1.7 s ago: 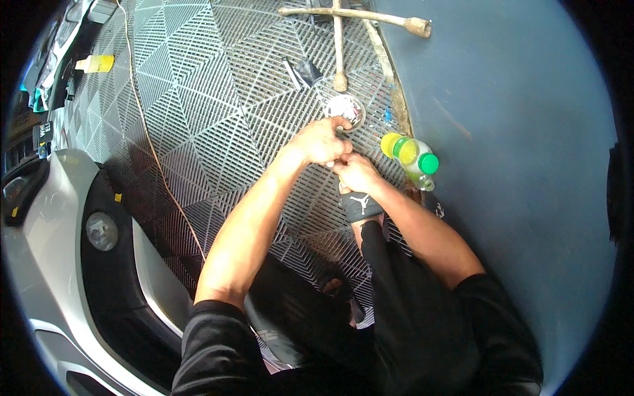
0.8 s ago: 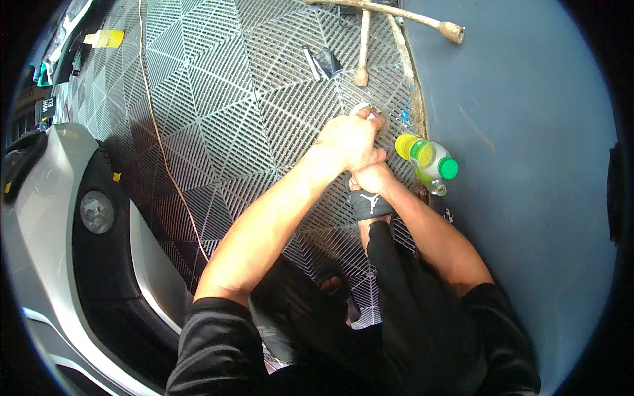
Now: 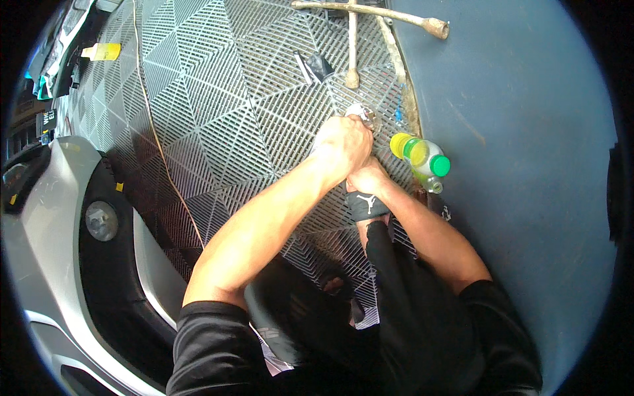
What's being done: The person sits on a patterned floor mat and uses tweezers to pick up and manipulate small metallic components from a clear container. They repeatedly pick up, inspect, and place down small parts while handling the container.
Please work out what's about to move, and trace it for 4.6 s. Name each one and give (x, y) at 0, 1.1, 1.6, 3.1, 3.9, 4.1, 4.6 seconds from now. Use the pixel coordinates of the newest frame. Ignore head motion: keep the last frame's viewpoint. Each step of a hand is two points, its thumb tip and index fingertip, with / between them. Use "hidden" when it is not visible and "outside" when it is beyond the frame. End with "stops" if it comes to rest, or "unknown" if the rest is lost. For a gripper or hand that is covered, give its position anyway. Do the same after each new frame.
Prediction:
long white blade strip: hidden hidden hidden (346, 125) (321, 138) stops
left hand: (355, 147)/(351, 139) (354, 150)/(350, 136) (360, 148)/(357, 133) (337, 125)/(335, 118) (306, 163)/(308, 159) (311, 166)/(314, 162) (369, 171)/(363, 130)
right hand: (347, 173)/(349, 171) (348, 179)/(350, 174) (340, 163)/(344, 162) (341, 166)/(345, 169) (319, 176)/(321, 168) (321, 180)/(324, 176) (324, 193)/(327, 171)

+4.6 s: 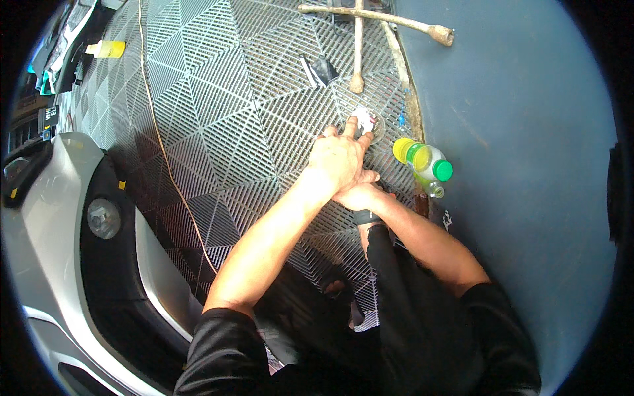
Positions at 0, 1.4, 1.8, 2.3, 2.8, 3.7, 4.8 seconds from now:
left hand: (372, 175)/(367, 134) (374, 179)/(369, 134) (364, 148)/(363, 126) (364, 140)/(364, 124) (366, 142)/(364, 127) (359, 148)/(362, 134) (349, 150)/(353, 135)

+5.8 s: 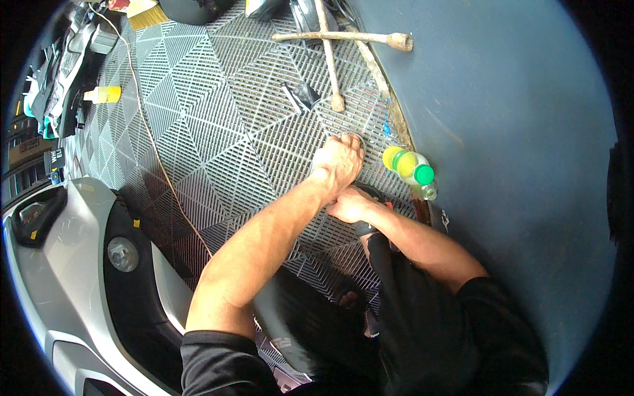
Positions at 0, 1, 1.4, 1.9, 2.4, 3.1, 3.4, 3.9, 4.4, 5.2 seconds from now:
left hand: (349, 164)/(352, 148) (345, 173)/(350, 151) (348, 166)/(351, 147) (341, 176)/(343, 163) (339, 188)/(347, 165) (336, 191)/(341, 173) (336, 184)/(340, 169) (338, 151)/(352, 140) (346, 147)/(345, 139) (324, 136)/(331, 134)

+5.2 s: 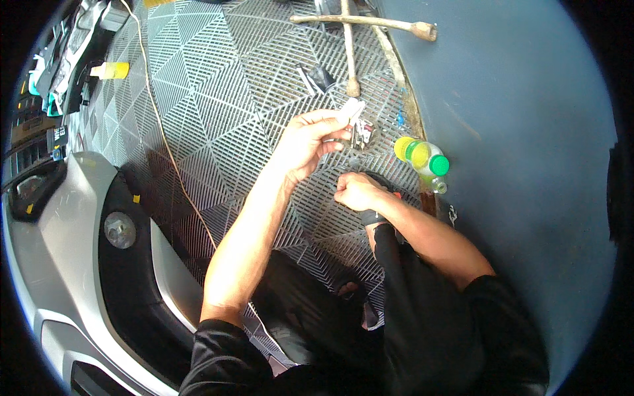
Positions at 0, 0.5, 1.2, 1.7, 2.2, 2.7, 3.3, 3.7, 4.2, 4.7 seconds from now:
small white wrapped blade: (352, 110) (341, 114) (313, 126) (310, 131) (324, 151) (325, 150) (319, 148) hidden hidden hidden
left hand: (339, 119)/(346, 117) (328, 122)/(337, 122) (306, 133)/(309, 133) (308, 134)/(303, 136) (319, 156)/(314, 154) (319, 147)/(313, 140) (362, 165)/(362, 150) stops
right hand: (336, 196)/(341, 191) (336, 196)/(342, 192) (338, 195)/(343, 192) (337, 195)/(343, 193) (338, 194)/(344, 192) (338, 195)/(343, 191) (333, 191)/(337, 175) (334, 193)/(337, 178) (339, 194)/(342, 188) (339, 197)/(343, 193)

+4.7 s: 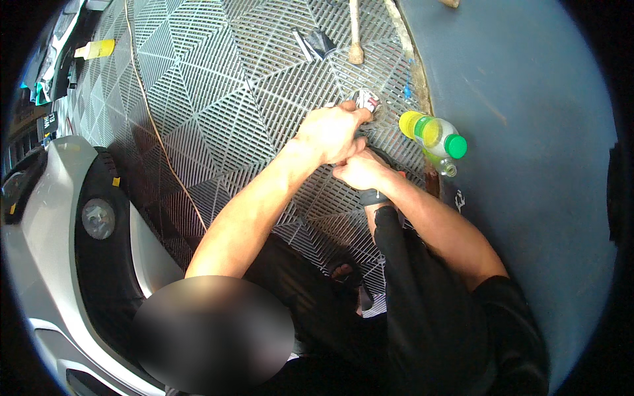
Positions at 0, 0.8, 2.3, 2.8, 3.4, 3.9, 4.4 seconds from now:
clear plastic jar of small metal parts: (365, 104) (365, 104) (312, 97) (319, 76) (330, 54) stops
orange plastic scraper: hidden (401, 174) (363, 148) (338, 152) (331, 127) (351, 98) (349, 101)
left hand: (361, 139)/(363, 119) (342, 126)/(347, 116) (324, 120)/(300, 73) (325, 113)/(306, 39) (329, 150)/(224, 42) (369, 168)/(305, 58) (377, 195)/(338, 82)
right hand: (336, 173)/(340, 169) (334, 172)/(340, 167) (341, 101)/(335, 103) (347, 43)/(313, 44) (354, 31)/(313, 28) (363, 32)/(321, 27) (363, 28)/(316, 25)

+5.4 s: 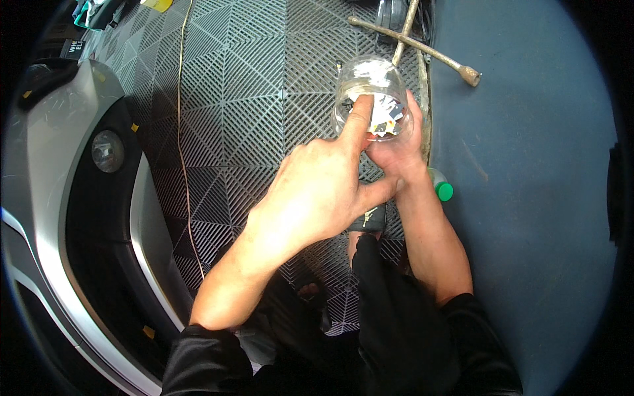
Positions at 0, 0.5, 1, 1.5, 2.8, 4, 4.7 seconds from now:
clear plastic jar of small metal parts: (371, 99) (371, 99) (370, 100) (368, 101) (362, 106) (357, 105) (347, 113)
left hand: (384, 186)/(359, 98) (380, 203)/(350, 119) (378, 185)/(346, 110) (378, 177)/(352, 105) (370, 175)/(347, 117) (382, 168)/(352, 116) (372, 163)/(334, 127)
right hand: (401, 89)/(372, 76) (397, 86)/(367, 75) (397, 89)/(366, 78) (392, 89)/(364, 80) (389, 91)/(364, 87) (376, 97)/(354, 96) (371, 106)/(345, 104)

